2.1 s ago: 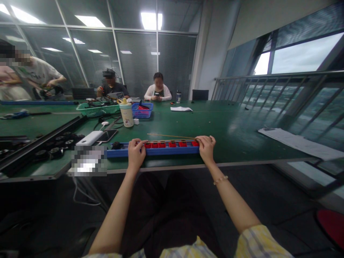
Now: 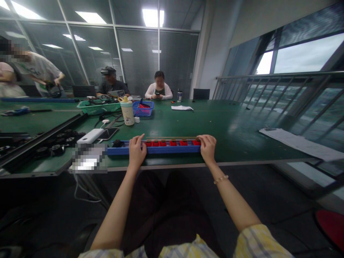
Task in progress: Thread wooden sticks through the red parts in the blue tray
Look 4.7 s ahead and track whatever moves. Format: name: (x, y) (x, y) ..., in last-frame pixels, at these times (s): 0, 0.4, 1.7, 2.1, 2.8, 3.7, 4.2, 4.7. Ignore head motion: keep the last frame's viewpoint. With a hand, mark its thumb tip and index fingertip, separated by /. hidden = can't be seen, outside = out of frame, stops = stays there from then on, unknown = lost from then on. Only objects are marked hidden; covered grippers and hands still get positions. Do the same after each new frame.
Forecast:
left hand: (143, 143)/(145, 134) (145, 144)/(149, 138) (145, 143)/(145, 137) (144, 144)/(145, 137) (143, 143)/(143, 137) (140, 143)/(139, 137) (139, 142)/(139, 138) (141, 143)/(144, 141)
right hand: (201, 139)/(197, 138) (200, 139)/(196, 138) (209, 136)/(204, 137) (205, 137)/(201, 137) (208, 136)/(207, 136) (198, 139)/(198, 135) (199, 138)/(199, 137) (203, 137)/(204, 136)

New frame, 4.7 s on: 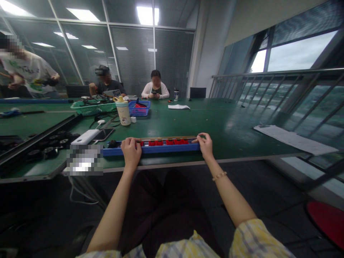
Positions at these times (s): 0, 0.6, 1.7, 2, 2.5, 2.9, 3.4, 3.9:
thin wooden stick: (169, 137) (173, 138) (186, 130) (195, 131) (192, 134) (193, 133) (191, 138) (194, 139)
right hand: (198, 136)/(199, 135) (206, 136)/(208, 135) (216, 135)/(215, 138) (220, 136)/(219, 139) (213, 134)/(212, 137) (210, 134)/(213, 135) (204, 142)/(206, 144) (209, 144)/(207, 144)

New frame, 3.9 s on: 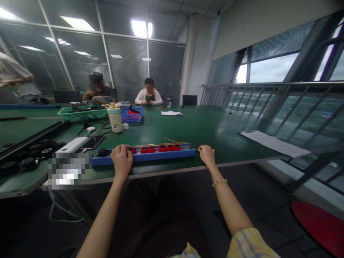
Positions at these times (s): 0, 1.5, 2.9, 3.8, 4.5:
thin wooden stick: (158, 145) (156, 145) (165, 145) (177, 140) (188, 141)
right hand: (200, 150)/(199, 151) (189, 150)/(185, 147) (195, 146)/(196, 148) (200, 145)/(198, 144) (203, 146)/(200, 146)

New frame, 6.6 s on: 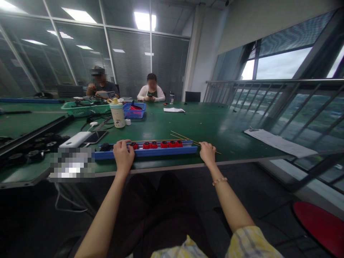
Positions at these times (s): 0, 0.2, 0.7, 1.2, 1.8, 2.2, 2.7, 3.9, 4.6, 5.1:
thin wooden stick: (194, 141) (195, 141) (194, 141) (194, 142) (166, 140) (164, 140) (163, 141) (192, 134) (194, 142) (197, 144)
right hand: (204, 148)/(200, 144) (203, 148)/(199, 145) (202, 147)/(203, 144) (202, 147)/(203, 145) (208, 148)/(208, 146) (198, 144)/(194, 141) (189, 147)/(185, 142) (206, 141)/(204, 141) (201, 146)/(203, 148) (206, 147)/(206, 147)

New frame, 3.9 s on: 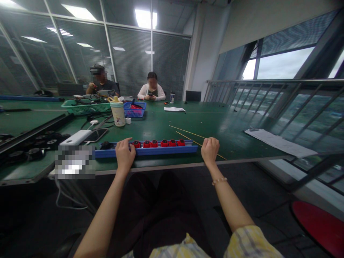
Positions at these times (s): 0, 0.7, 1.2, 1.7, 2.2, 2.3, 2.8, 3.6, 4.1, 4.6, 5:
thin wooden stick: (192, 133) (194, 141) (197, 143) (196, 143) (200, 143) (201, 144) (200, 144) stops
right hand: (206, 140)/(204, 141) (201, 145)/(203, 147) (206, 147)/(206, 146) (202, 147)/(198, 146) (205, 147)/(204, 147) (205, 146)/(203, 143) (194, 144)/(190, 140) (207, 148)/(205, 147) stops

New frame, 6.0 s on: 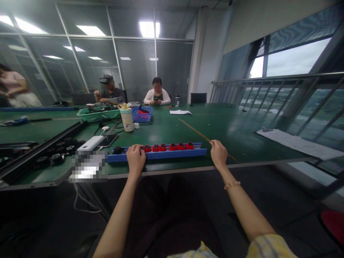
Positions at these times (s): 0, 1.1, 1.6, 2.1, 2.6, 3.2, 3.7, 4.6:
thin wooden stick: (206, 139) (182, 143) (181, 142) (181, 142) (185, 139) (187, 142) (187, 143) (209, 140)
thin wooden stick: (205, 139) (179, 143) (179, 142) (178, 142) (178, 143) (177, 142) (179, 142) (172, 140)
left hand: (142, 149)/(144, 147) (143, 149)/(146, 144) (144, 149)/(145, 143) (144, 149)/(146, 143) (144, 149)/(146, 144) (144, 149)/(146, 143) (147, 148)/(146, 141) (139, 146)/(140, 145)
right hand: (211, 143)/(209, 143) (187, 143)/(184, 145) (188, 143)/(185, 144) (187, 143)/(185, 144) (190, 141)/(187, 142) (189, 144)/(186, 143) (189, 145)/(185, 142) (206, 139)/(205, 137)

